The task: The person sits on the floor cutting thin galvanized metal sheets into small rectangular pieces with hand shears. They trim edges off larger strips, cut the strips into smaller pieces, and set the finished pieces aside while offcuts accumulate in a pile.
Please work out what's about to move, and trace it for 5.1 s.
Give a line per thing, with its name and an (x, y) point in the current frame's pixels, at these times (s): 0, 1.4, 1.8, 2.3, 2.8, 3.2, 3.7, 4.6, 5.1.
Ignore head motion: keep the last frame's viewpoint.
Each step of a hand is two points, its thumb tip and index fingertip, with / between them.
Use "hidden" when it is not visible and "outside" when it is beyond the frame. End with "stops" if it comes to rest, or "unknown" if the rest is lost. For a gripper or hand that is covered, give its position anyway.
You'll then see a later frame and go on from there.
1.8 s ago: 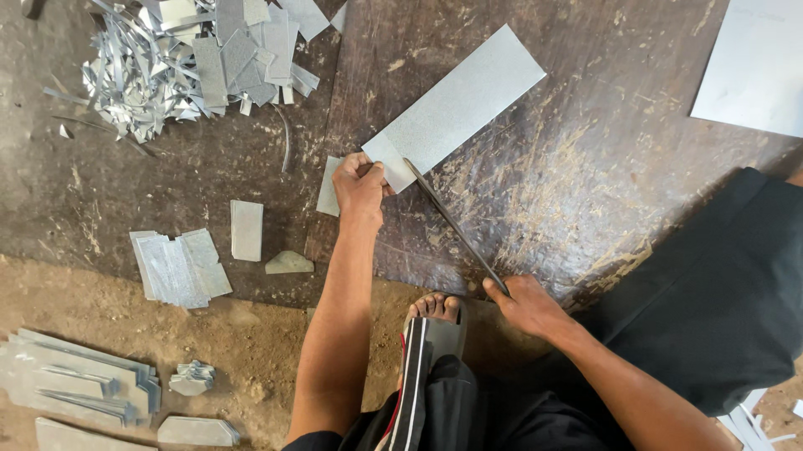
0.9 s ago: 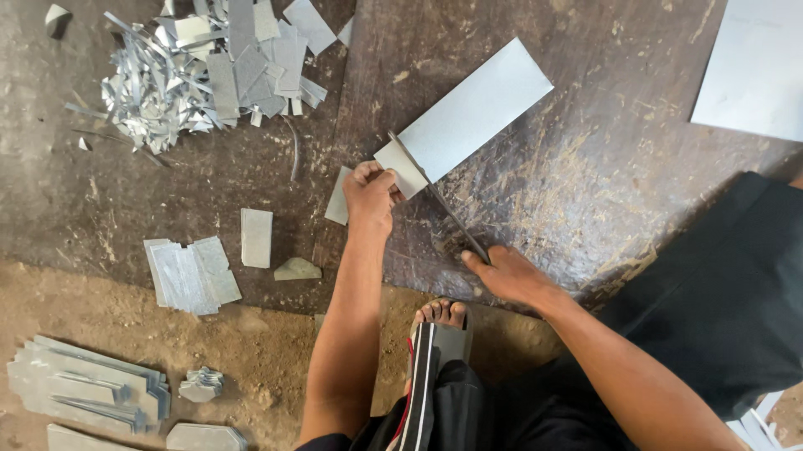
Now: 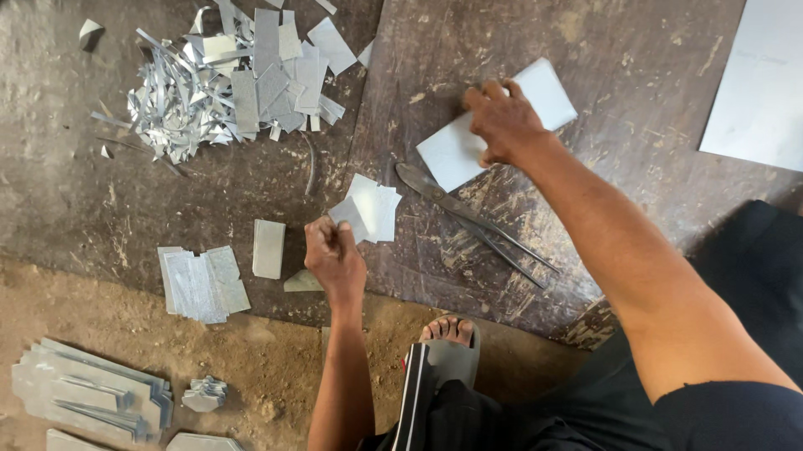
long metal hand shears: (468, 217) (468, 217) (468, 217) (483, 246) (480, 229) (460, 203) (452, 199) (452, 190) (447, 182)
galvanized metal strip: (494, 127) (502, 187) (459, 152) (430, 129) (423, 77) (453, 17) (479, 25) (481, 31) (471, 61)
small rectangular metal template: (330, 232) (428, 197) (405, 193) (380, 189) (370, 137) (372, 85) (387, 85) (390, 90) (397, 112)
left hand: (342, 221)/(338, 228) (418, 192)/(416, 184) (396, 191)/(396, 187) (371, 192)/(368, 189) (359, 139)/(353, 139) (361, 88)/(351, 92) (374, 85)/(362, 87) (377, 91)/(366, 92) (385, 111)/(373, 112)
right hand: (486, 166)/(487, 143) (468, 176)/(472, 168) (503, 214)/(528, 208) (508, 283)/(521, 285) (512, 272)/(527, 293) (488, 246)/(482, 238) (476, 238)/(463, 231) (477, 236)/(486, 259) (468, 230)/(476, 256)

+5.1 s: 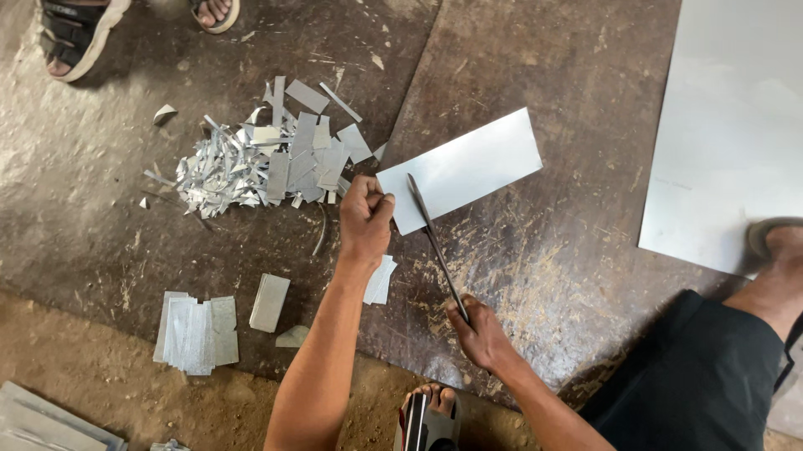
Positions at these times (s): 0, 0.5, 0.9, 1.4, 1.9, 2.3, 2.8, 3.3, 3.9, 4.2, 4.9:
long metal hand shears: (439, 253) (441, 250) (459, 301) (466, 308) (466, 308) (466, 308) (466, 308) (459, 316) (483, 334) (467, 315) (452, 294)
galvanized metal strip: (460, 169) (467, 189) (475, 200) (471, 208) (482, 278) (486, 295) (482, 301) (429, 229) (433, 216) (436, 206) (448, 198)
small rectangular metal template: (403, 198) (409, 216) (365, 268) (350, 274) (412, 268) (439, 287) (439, 295) (394, 263) (396, 245) (395, 237) (401, 225)
left hand: (393, 197)/(384, 196) (401, 214)/(393, 213) (363, 261)/(361, 252) (350, 271)/(344, 273) (402, 268)/(402, 263) (431, 280)/(429, 275) (431, 288)/(431, 283) (382, 266)/(381, 263) (386, 245)/(383, 244) (386, 234)/(381, 235) (394, 223)/(388, 225)
right hand: (453, 303)/(459, 329) (450, 295)/(457, 320) (471, 325)/(495, 303) (474, 236)/(479, 215) (483, 259)/(484, 253) (480, 281)/(479, 271) (479, 284)/(478, 277) (491, 352)/(502, 350) (498, 376)/(518, 399) (486, 371)/(486, 370) (470, 345)/(473, 351)

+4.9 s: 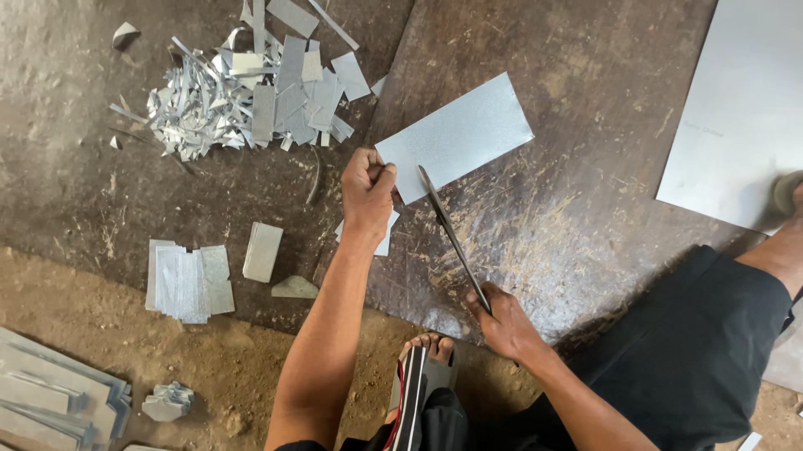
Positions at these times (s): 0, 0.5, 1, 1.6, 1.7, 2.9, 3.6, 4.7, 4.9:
long metal hand shears: (454, 243) (451, 233) (448, 227) (467, 267) (467, 267) (467, 267) (467, 267) (480, 281) (475, 271)
galvanized metal strip: (454, 138) (460, 153) (464, 171) (473, 171) (466, 174) (489, 261) (486, 275) (420, 174) (417, 158)
small rectangular metal template: (401, 168) (410, 180) (420, 195) (351, 219) (339, 220) (454, 251) (452, 267) (392, 199) (387, 186)
left hand: (394, 165)/(387, 167) (401, 178)/(395, 177) (410, 191)/(405, 190) (345, 218)/(341, 212) (340, 222)/(337, 219) (445, 244)/(443, 232) (442, 262)/(442, 254) (383, 200)/(377, 199) (380, 186)/(374, 185)
right hand: (471, 295)/(473, 299) (467, 287)/(473, 300) (462, 277)/(463, 295) (471, 224)/(494, 225) (472, 209)/(481, 198) (491, 243)/(494, 241) (488, 257)/(493, 257) (506, 334)/(517, 346) (495, 324)/(495, 324)

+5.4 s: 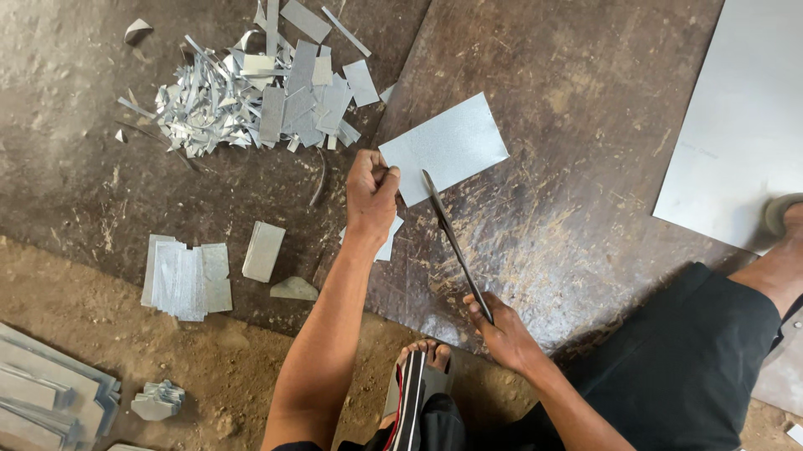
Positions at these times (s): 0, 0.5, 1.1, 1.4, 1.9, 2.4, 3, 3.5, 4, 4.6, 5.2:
long metal hand shears: (457, 249) (454, 245) (453, 230) (460, 239) (524, 320) (524, 320) (524, 320) (524, 320) (524, 320) (478, 290) (483, 291)
galvanized metal strip: (444, 149) (442, 147) (455, 172) (462, 172) (452, 176) (479, 189) (483, 289) (480, 293) (480, 292) (434, 232) (415, 198)
small rectangular metal template: (405, 172) (405, 171) (417, 191) (400, 198) (359, 228) (357, 243) (441, 274) (451, 284) (453, 284) (412, 242) (395, 214)
left hand: (397, 170)/(388, 170) (398, 172)/(390, 170) (406, 190)/(401, 187) (389, 200)/(385, 195) (353, 232)/(345, 227) (355, 249)/(344, 242) (433, 275)/(433, 266) (443, 277)/(442, 264) (446, 277)/(447, 262) (402, 241)/(401, 238) (386, 215)/(381, 214)
right hand: (471, 305)/(471, 307) (469, 299)/(470, 313) (461, 278)/(462, 297) (471, 292)/(488, 307) (465, 211)/(472, 206) (489, 184)/(496, 190) (488, 269)/(486, 261) (483, 272)/(481, 266) (483, 271)/(481, 265) (506, 334)/(520, 332) (509, 344)/(521, 358)

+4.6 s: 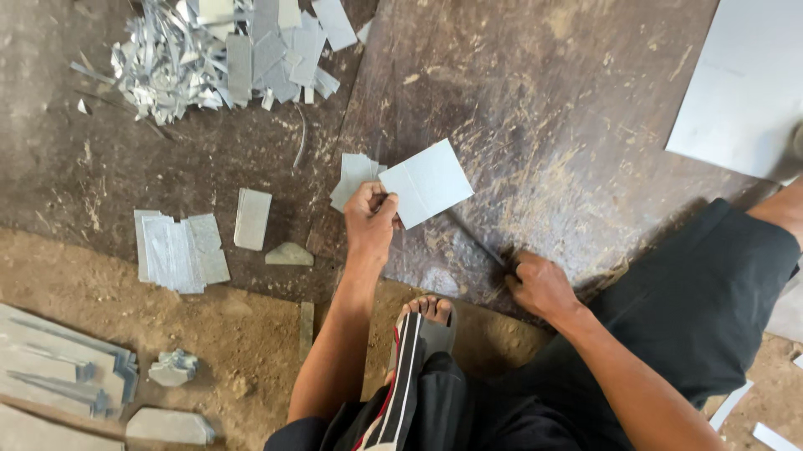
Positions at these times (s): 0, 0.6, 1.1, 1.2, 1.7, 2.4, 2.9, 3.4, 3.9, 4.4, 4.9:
long metal hand shears: (477, 241) (483, 241) (472, 242) (470, 240) (463, 225) (464, 222) (459, 212) (468, 205) (474, 223) stops
galvanized metal strip: (428, 183) (405, 148) (406, 135) (416, 140) (431, 135) (436, 132) (441, 147) (467, 149) (457, 145) (461, 207) (465, 216)
small rectangular metal template: (405, 195) (385, 167) (383, 156) (392, 160) (404, 152) (407, 150) (414, 163) (411, 171) (345, 182) (431, 209) (450, 218)
left hand: (394, 194)/(393, 192) (375, 168)/(370, 167) (377, 159)/(371, 156) (383, 158)/(376, 157) (395, 151)/(388, 152) (398, 148)/(391, 149) (405, 160)/(399, 161) (399, 175)/(395, 171) (339, 183)/(331, 177) (419, 206)/(420, 201) (441, 214)/(442, 206)
right hand: (508, 282)/(523, 279) (512, 292)/(525, 304) (497, 293)/(494, 293) (495, 292)/(492, 290) (485, 281)/(485, 274) (489, 279)/(491, 284) (478, 269)/(484, 278) (480, 259)/(501, 271) (450, 178)/(474, 165) (478, 208)/(476, 209) (481, 220)/(479, 226)

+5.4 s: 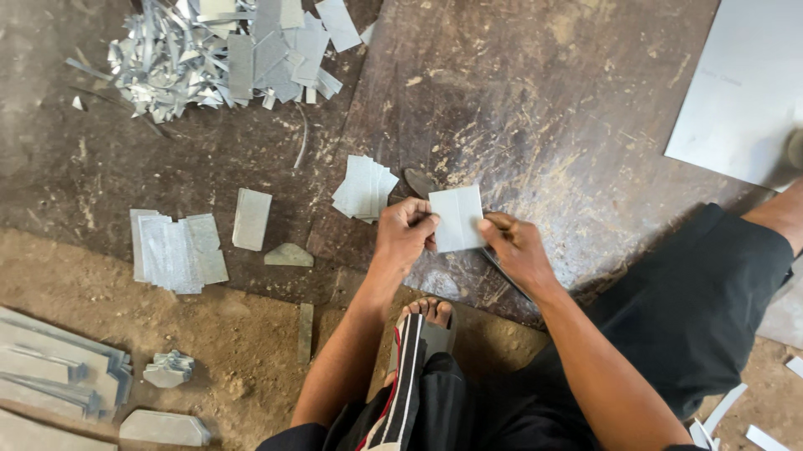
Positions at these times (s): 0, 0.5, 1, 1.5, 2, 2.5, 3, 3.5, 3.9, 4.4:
long metal hand shears: (491, 257) (473, 240) (478, 239) (469, 237) (469, 238) (465, 230) (458, 220) (480, 221) (528, 173) (528, 173)
galvanized metal strip: (459, 218) (420, 187) (395, 159) (415, 152) (422, 153) (428, 155) (430, 162) (434, 175) stops
small rectangular metal template: (447, 220) (407, 198) (384, 169) (403, 160) (409, 163) (414, 164) (415, 171) (391, 181) (363, 184) (361, 186)
left hand: (434, 215)/(433, 210) (395, 197)/(393, 194) (377, 171)/(373, 169) (393, 161)/(387, 160) (399, 161)/(393, 161) (403, 163)/(398, 162) (409, 168)/(402, 168) (378, 179)/(375, 175) (348, 186)/(338, 168) (350, 247)/(334, 224)
right hand: (484, 227)/(481, 224) (504, 287)/(511, 278) (503, 297)/(502, 292) (487, 292)/(484, 289) (488, 291)/(488, 289) (483, 282)/(483, 285) (476, 274)/(478, 279) (486, 261)/(503, 280) (482, 227)/(506, 237) (443, 201)/(446, 184)

